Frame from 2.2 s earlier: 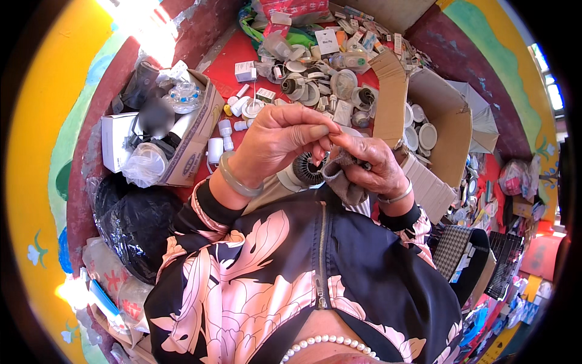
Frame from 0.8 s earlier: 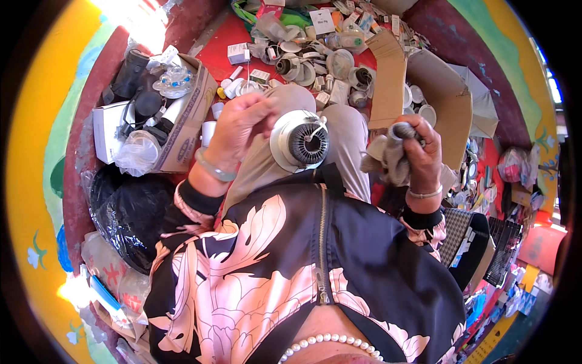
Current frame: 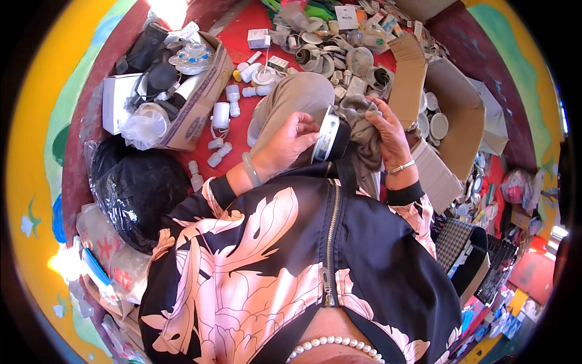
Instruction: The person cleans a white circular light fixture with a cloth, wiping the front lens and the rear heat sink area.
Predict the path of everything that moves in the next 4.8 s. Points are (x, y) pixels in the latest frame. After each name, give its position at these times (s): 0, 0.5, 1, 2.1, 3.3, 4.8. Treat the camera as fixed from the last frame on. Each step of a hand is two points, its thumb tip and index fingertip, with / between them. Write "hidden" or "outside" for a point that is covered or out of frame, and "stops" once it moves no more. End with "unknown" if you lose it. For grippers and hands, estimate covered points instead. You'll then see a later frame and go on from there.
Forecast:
white round light fixture with black heat sink: (330, 136) (325, 129) (345, 140) (341, 166) (327, 174) (355, 126)
gray-brown cleaning cloth: (363, 132) (383, 125) (380, 134) (371, 164) (311, 165) (398, 139)
left hand: (316, 134)/(316, 117) (304, 118)/(316, 116) (327, 102)/(331, 111) (322, 95)/(333, 130) (328, 98)/(340, 129) (303, 77)/(346, 83)
right hand: (368, 111)/(364, 97) (403, 111)/(401, 97) (377, 129)/(379, 108) (364, 158)/(366, 140) (340, 154)/(332, 146) (414, 136)/(424, 115)

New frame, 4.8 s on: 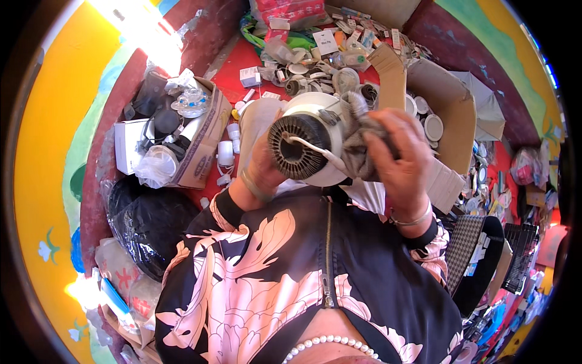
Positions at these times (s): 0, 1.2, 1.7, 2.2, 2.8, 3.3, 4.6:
white round light fixture with black heat sink: (308, 140) (322, 145) (326, 149) (325, 150) (327, 146) (326, 145) (328, 154)
gray-brown cleaning cloth: (360, 144) (367, 178) (372, 178) (366, 182) (366, 179) (365, 180) (374, 183)
left hand: (277, 109)/(314, 107) (284, 114)/(318, 115) (286, 118)/(314, 120) (287, 117)/(319, 120) (284, 117)/(315, 115) (286, 114)/(315, 117) (287, 128)/(311, 130)
right hand: (375, 137)/(378, 115) (366, 160)/(364, 150) (368, 162)/(370, 152) (372, 172)/(364, 155) (373, 167)/(363, 148) (370, 170)/(360, 148) (365, 164)/(370, 158)

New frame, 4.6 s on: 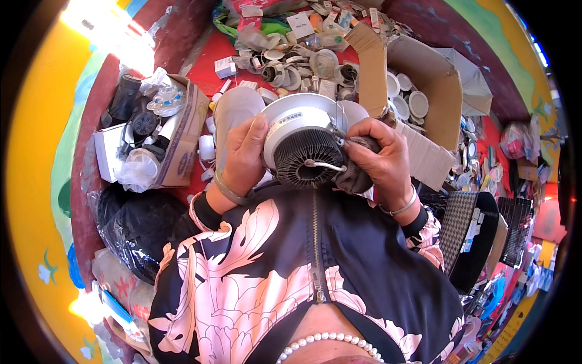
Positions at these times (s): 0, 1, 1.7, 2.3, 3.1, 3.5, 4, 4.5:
white round light fixture with black heat sink: (305, 139) (309, 136) (307, 141) (304, 142) (304, 144) (278, 134) (292, 142) (298, 145)
gray-brown cleaning cloth: (356, 167) (359, 165) (336, 159) (337, 149) (338, 140) (410, 128) (348, 157) (370, 135)
left hand: (258, 116)/(284, 115) (263, 114)/(288, 116) (286, 129)/(290, 142) (283, 118)/(295, 130) (285, 125)/(284, 139) (228, 117)/(253, 113) (238, 124)/(265, 125) (261, 129)/(273, 139)
right hand: (346, 147)/(350, 141) (353, 142)/(355, 135) (344, 147)/(333, 138) (351, 134)/(339, 124) (339, 122)/(327, 115) (424, 100)/(422, 89) (345, 136)/(347, 127) (368, 117)/(371, 109)

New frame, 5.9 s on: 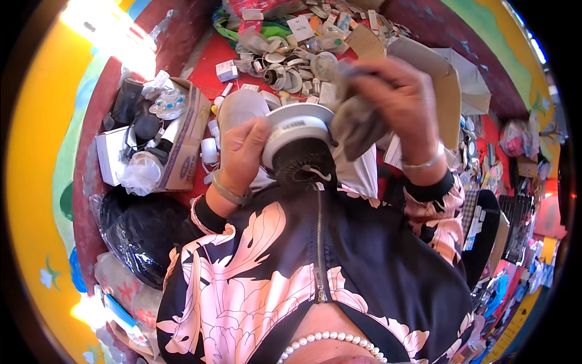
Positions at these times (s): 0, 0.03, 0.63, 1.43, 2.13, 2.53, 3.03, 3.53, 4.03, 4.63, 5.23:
white round light fixture with black heat sink: (299, 143) (294, 140) (284, 131) (286, 113) (292, 80) (311, 114) (295, 119) (299, 131) (308, 142) (301, 130) (293, 117)
gray-brown cleaning cloth: (357, 118) (368, 111) (345, 150) (342, 164) (330, 138) (356, 153) (384, 129) (347, 140) (349, 120) (363, 127) (349, 153)
left hand: (265, 122)/(280, 133) (257, 120)/(274, 127) (240, 107)/(266, 100) (242, 98)/(267, 90) (258, 79)/(275, 66) (267, 74)/(305, 77) (247, 94)/(281, 85) (254, 103)/(285, 94) (267, 107)/(297, 101) (255, 101)/(284, 91) (249, 98)/(276, 87)
right hand: (359, 80)/(352, 75) (378, 75)/(371, 68) (336, 123)/(334, 110) (330, 134)/(325, 127) (337, 96)/(328, 92) (355, 105)/(340, 97) (389, 104)/(383, 91) (342, 116)/(337, 105) (337, 98)/(332, 87) (356, 103)/(353, 91) (343, 125)/(331, 115)

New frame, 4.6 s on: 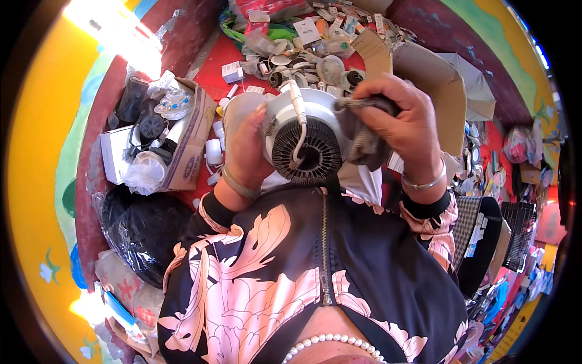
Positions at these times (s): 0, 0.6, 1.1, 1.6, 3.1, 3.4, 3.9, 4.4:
white round light fixture with black heat sink: (306, 136) (298, 122) (285, 102) (289, 105) (285, 93) (288, 92) stops
gray-brown cleaning cloth: (368, 135) (354, 160) (364, 129) (340, 137) (315, 140) (326, 140) (327, 149) (322, 140)
left hand: (260, 105)/(290, 96) (255, 102)/(282, 91) (243, 92)/(264, 79) (246, 93)/(271, 79) (244, 86)/(266, 69) (242, 85)/(265, 68) (234, 86)/(262, 66) (236, 84)/(264, 66)
right hand: (361, 110)/(359, 98) (348, 131)/(337, 122) (380, 91)/(372, 80) (333, 111)/(327, 95) (325, 116)/(326, 102) (334, 107)/(337, 96) (334, 108)/(343, 86) (337, 108)/(342, 97)

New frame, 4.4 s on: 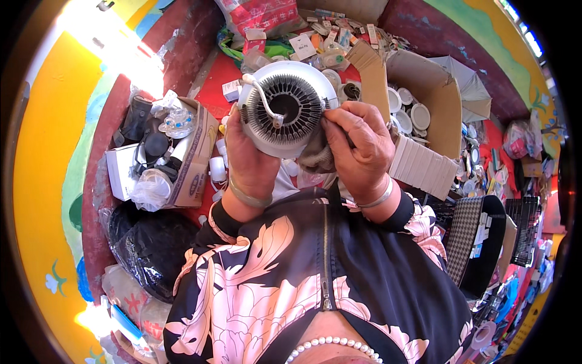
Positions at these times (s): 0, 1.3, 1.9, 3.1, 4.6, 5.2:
white round light fixture with black heat sink: (287, 108) (290, 103) (287, 119) (305, 131) (319, 158) (301, 145)
gray-brown cleaning cloth: (316, 153) (334, 152) (337, 158) (359, 166) (372, 176) (361, 184)
left hand: (235, 105)/(260, 87) (234, 117)/(260, 90) (228, 123)/(263, 101) (276, 146)/(263, 120) (281, 143)/(301, 134) (257, 141)/(272, 128)
right hand: (329, 122)/(332, 112) (337, 119)/(345, 109) (334, 133)/(341, 122) (356, 146)/(366, 140) (377, 161)/(363, 156) (364, 165)/(367, 156)

